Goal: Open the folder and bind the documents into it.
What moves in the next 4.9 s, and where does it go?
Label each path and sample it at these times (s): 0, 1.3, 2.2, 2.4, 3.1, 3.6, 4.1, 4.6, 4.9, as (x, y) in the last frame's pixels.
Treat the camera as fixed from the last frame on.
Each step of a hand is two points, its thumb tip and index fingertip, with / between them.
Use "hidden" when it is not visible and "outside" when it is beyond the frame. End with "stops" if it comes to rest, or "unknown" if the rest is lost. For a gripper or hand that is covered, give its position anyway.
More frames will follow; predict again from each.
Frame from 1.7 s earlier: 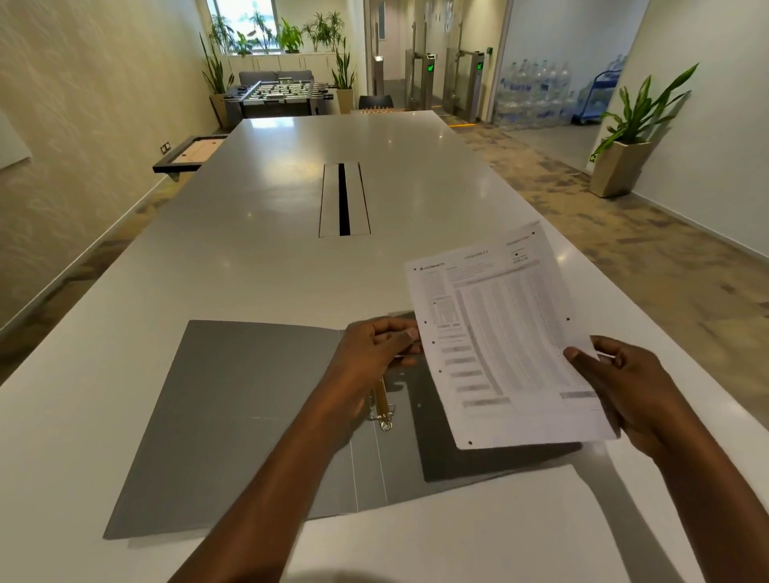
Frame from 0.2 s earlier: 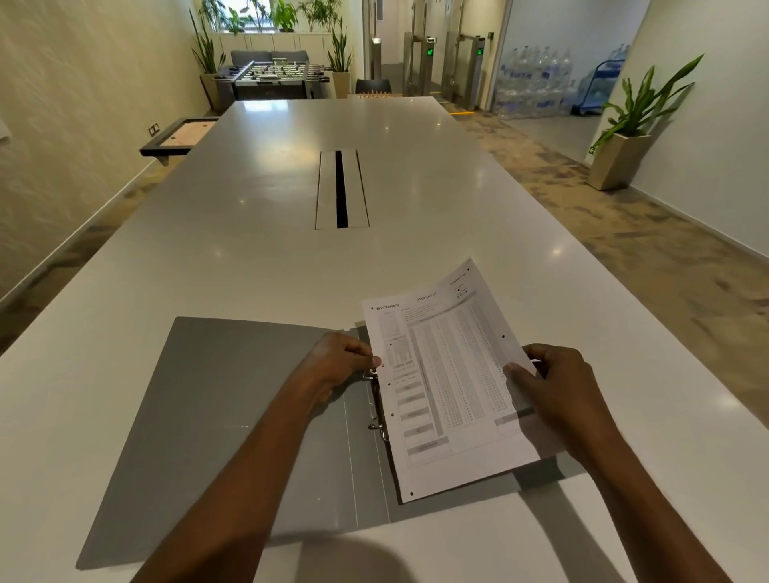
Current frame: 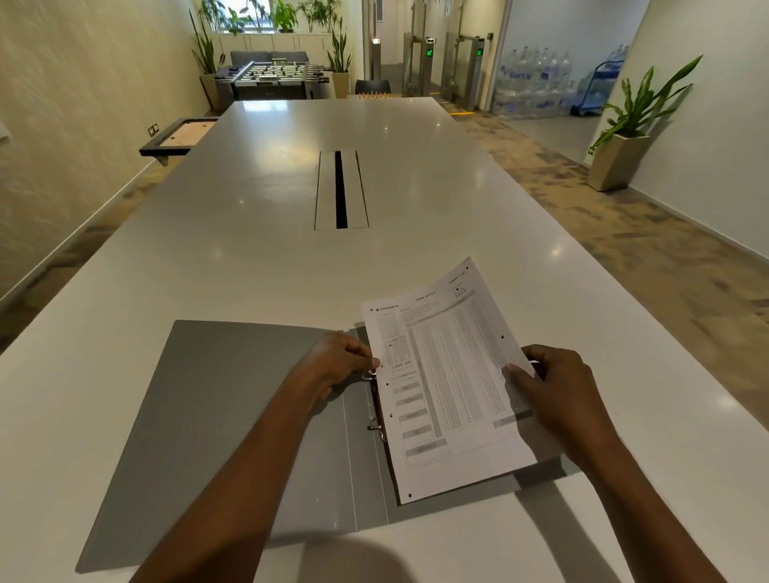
stack of printed hole-punched documents: (454, 385) (451, 381) (453, 388) (456, 388) (452, 393) (448, 401) (446, 402) stops
left hand: (372, 367)/(372, 365) (379, 404)/(378, 418) (380, 417)/(382, 425) (383, 420)/(383, 426) (389, 414)/(381, 417) (366, 374)/(370, 379) (365, 366)/(369, 355) (364, 375)/(373, 369) (352, 376)/(362, 372)
right hand: (509, 365)/(506, 356) (506, 362)/(505, 346) (510, 373)/(508, 361) (512, 374)/(509, 362) (513, 380)/(508, 367) (504, 394)/(498, 391) (512, 395)/(511, 388) (506, 399)/(514, 398) (446, 365)/(444, 351)

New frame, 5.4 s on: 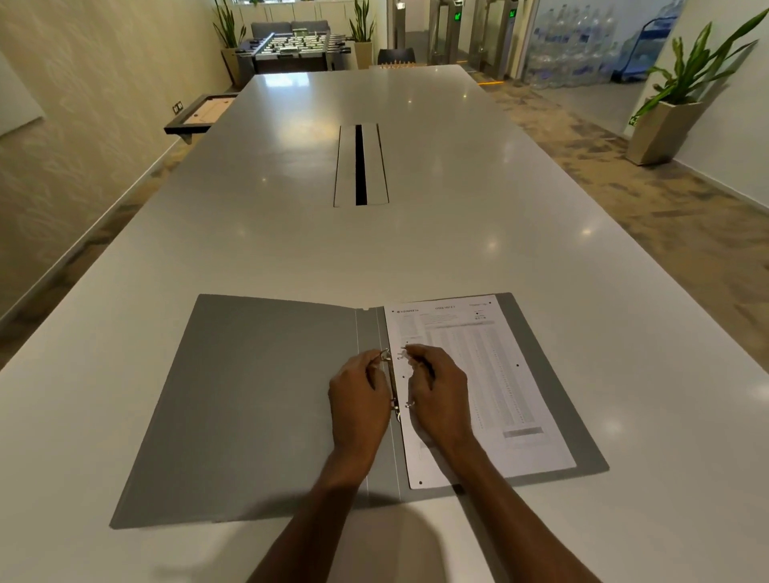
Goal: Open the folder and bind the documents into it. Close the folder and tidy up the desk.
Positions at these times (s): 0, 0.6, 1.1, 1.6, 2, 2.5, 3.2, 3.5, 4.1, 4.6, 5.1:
grey ring binder folder: (358, 404) (361, 405) (365, 409) (371, 439) (371, 471) stops
stack of printed hole-punched documents: (467, 385) (467, 385) (467, 385) (467, 385) (467, 385) (475, 402) (446, 404) (432, 408) (425, 412) stops
left hand: (373, 360)/(381, 351) (373, 368)/(387, 354) (402, 362)/(401, 335) (408, 388)/(405, 357) (412, 412)/(405, 378) (407, 409)/(400, 376) (311, 391)/(337, 406) (315, 423)/(324, 434) (323, 420)/(330, 425) (330, 423)/(337, 430) (331, 417)/(341, 423)
right hand: (422, 364)/(411, 348) (419, 364)/(404, 349) (431, 357)/(424, 340) (535, 469)/(585, 444) (547, 491)/(597, 467) (594, 460)/(596, 452) (341, 559)/(355, 528) (337, 558)/(350, 495) (547, 497)/(586, 475) (601, 478)/(599, 472) (477, 494)/(474, 464)

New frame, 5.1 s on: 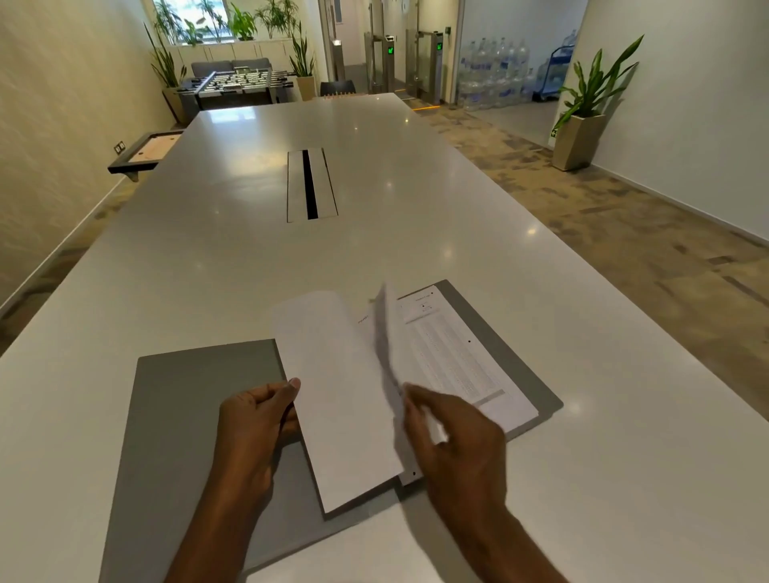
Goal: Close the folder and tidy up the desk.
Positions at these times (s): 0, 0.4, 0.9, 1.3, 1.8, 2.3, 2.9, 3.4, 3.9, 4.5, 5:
stack of printed hole-punched documents: (390, 393) (386, 392) (382, 395) (385, 396) (383, 395) (378, 393) (370, 395) (374, 396) (373, 394) (357, 392) (337, 393)
left hand: (296, 381)/(305, 388) (293, 375)/(302, 393) (300, 385)/(303, 388) (303, 385)/(305, 388) (300, 384)/(305, 389) (301, 379)/(308, 387) (301, 378)/(305, 386) (307, 381)/(312, 388) (307, 378)/(309, 383) (310, 379)/(315, 386) (270, 365)/(297, 391)
right hand: (409, 402)/(407, 385) (304, 488)/(305, 469) (464, 405)/(499, 375) (485, 421)/(518, 394) (520, 403)/(516, 403) (402, 397)/(398, 393) (325, 445)/(332, 431) (474, 421)/(516, 403) (480, 414)/(514, 401) (406, 402)/(406, 399) (310, 494)/(310, 486)

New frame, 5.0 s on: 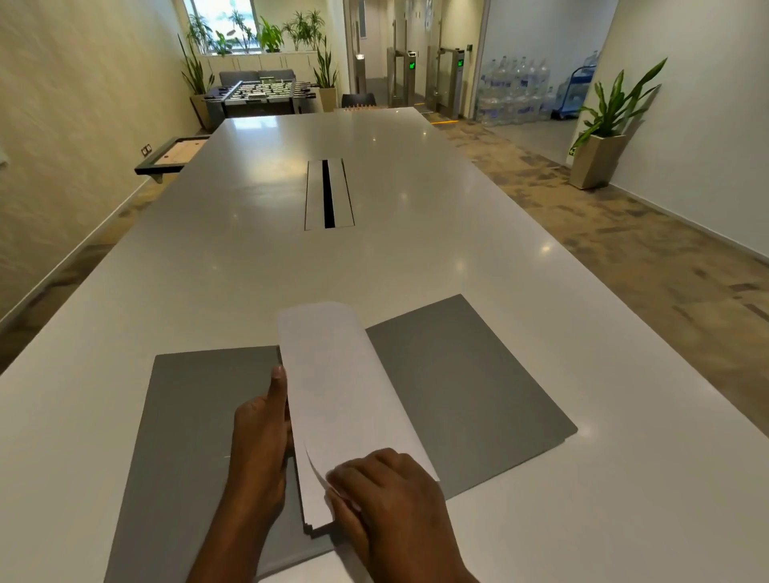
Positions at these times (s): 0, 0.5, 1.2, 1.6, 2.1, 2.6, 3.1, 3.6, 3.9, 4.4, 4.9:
grey ring binder folder: (348, 430) (348, 430) (348, 430) (348, 430) (348, 435) (347, 429) (346, 423) (371, 410) (386, 421) (388, 413) (374, 369)
stack of printed hole-punched documents: (351, 406) (367, 398) (448, 375) (444, 381) (388, 411) (388, 411) (388, 411) hidden hidden hidden hidden
left hand: (284, 373)/(309, 401) (329, 361)/(347, 374) (325, 376)/(324, 362) (179, 417)/(139, 413) (140, 443)/(149, 440) unknown
right hand: (318, 507)/(318, 499) (399, 340)/(402, 324) (472, 340)/(469, 338) (486, 356)/(480, 345) (509, 364)/(511, 353) (485, 400)/(476, 386) (482, 352)/(475, 332) (379, 369)/(375, 329) (396, 408)/(392, 385) (386, 443)/(389, 431) (377, 422)/(379, 370)

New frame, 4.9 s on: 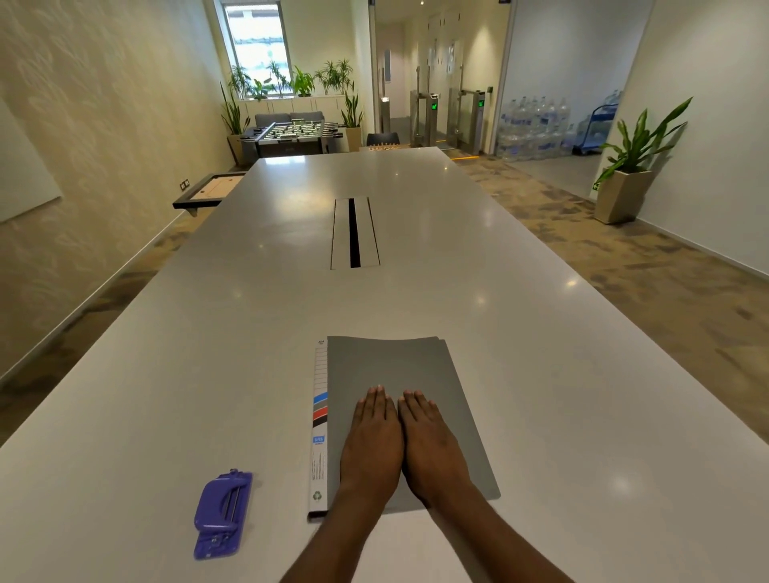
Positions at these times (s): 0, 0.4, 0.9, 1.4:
grey ring binder folder: (399, 421) (390, 386) (388, 378) (385, 375)
left hand: (391, 429)/(384, 384) (383, 394)/(380, 354) (384, 384)/(378, 346) (380, 375)/(381, 336)
right hand: (402, 484)/(406, 425) (394, 402)/(396, 361) (391, 388)/(395, 351) (397, 377)/(399, 347)

